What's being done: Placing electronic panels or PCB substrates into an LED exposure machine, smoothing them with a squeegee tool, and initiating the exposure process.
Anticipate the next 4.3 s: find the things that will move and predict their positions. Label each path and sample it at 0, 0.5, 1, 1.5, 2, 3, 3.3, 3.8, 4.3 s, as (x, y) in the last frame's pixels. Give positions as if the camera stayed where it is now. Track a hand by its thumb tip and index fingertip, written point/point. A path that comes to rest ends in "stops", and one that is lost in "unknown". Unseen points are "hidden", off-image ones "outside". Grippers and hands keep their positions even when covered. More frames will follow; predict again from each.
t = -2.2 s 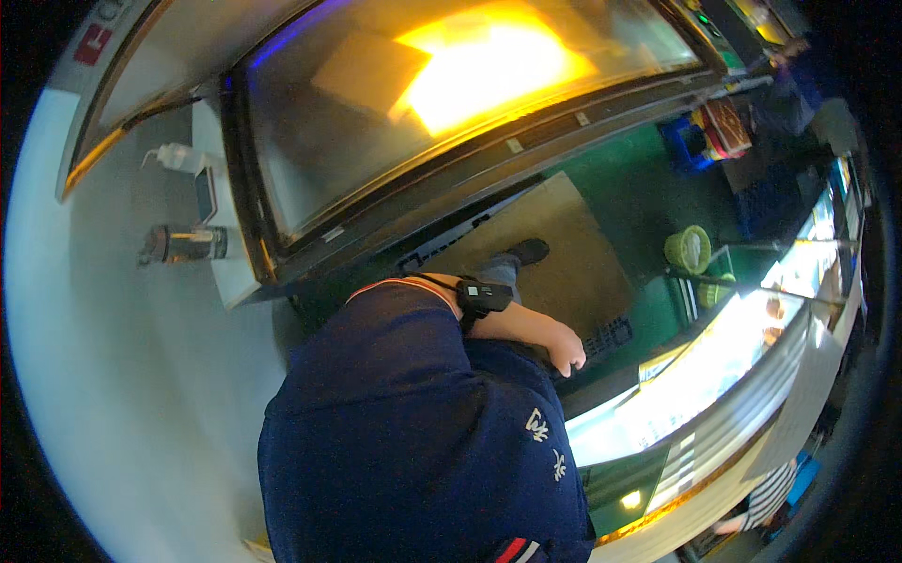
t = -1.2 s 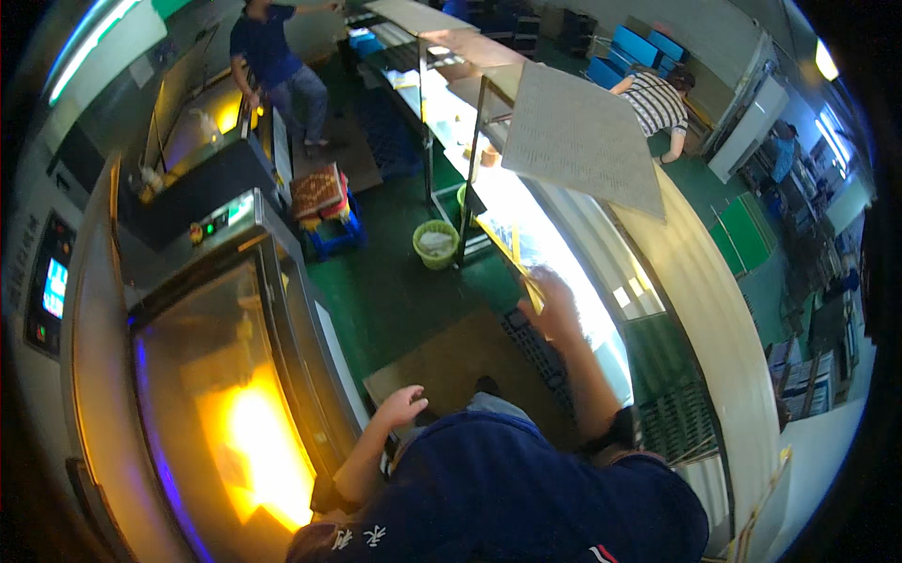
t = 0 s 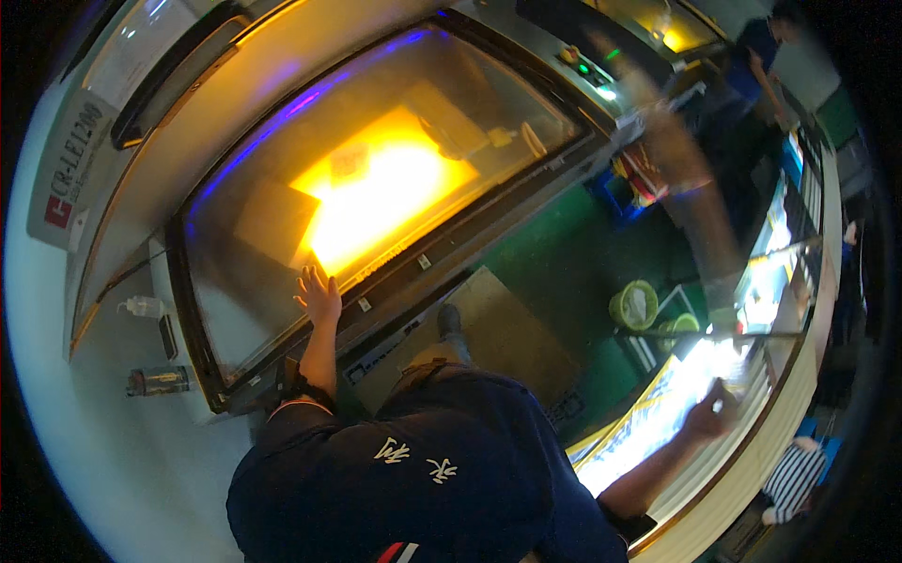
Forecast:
gray patterned panel sheet: (693, 211) (390, 151) (374, 139) stops
exposure machine lid with black handle: (233, 106) (233, 106) (233, 106) (242, 107) (340, 205) (363, 211) (367, 218) (377, 207) (377, 207)
left hand: (335, 278)/(316, 267) (342, 284)/(323, 271) (289, 216)/(290, 208) (131, 157)/(165, 142) (358, 332)/(384, 322) (356, 289)/(336, 283) (377, 275)/(360, 257) (381, 265)/(365, 251) (387, 252)/(370, 241)
right hand: (715, 378)/(724, 369) (452, 216)/(436, 201) (424, 209)/(414, 192) (412, 208)/(399, 192) (510, 238)/(505, 240) (469, 239)/(455, 258) (493, 259)/(485, 251) (497, 257)/(481, 256) (638, 66)/(661, 47)

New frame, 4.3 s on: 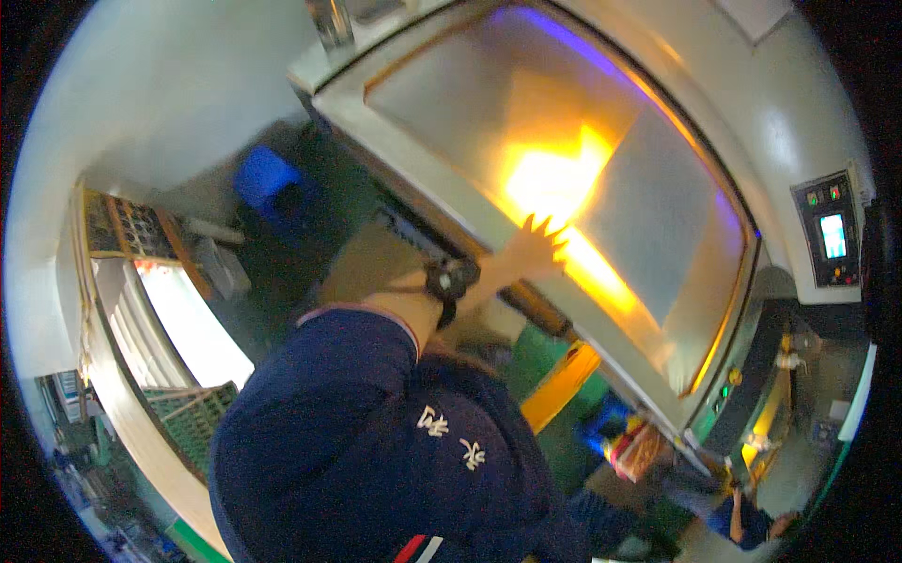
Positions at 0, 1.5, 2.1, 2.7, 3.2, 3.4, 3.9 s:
yellow squeegee with green blade: (560, 387) (628, 241) (667, 134) (601, 279) (615, 336) (665, 256) (698, 176)
left hand: (564, 264)/(567, 239) (594, 207)/(608, 197) (633, 97)/(650, 100) (541, 230)/(561, 224) (562, 298)/(592, 288) (629, 218)/(647, 214) (667, 144)/(682, 143)
right hand: (745, 472)/(756, 485) (656, 294)/(656, 266) (692, 186)/(687, 158) (637, 322)/(638, 296) (637, 379)/(647, 352) (689, 306)/(688, 278) (710, 227)/(710, 201)

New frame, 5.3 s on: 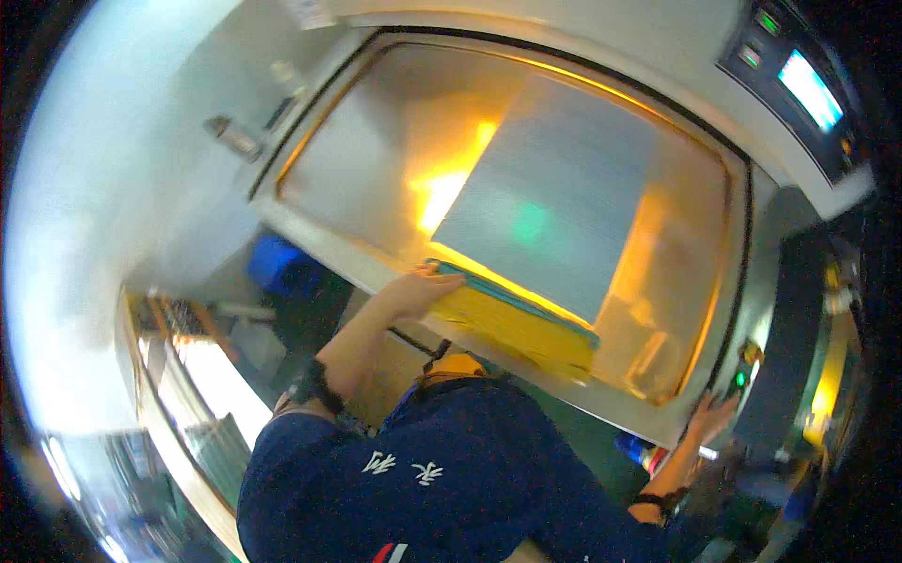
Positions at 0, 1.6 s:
yellow squeegee with green blade: (510, 321) (588, 347)
left hand: (422, 303)/(460, 280) (524, 346)/(544, 315)

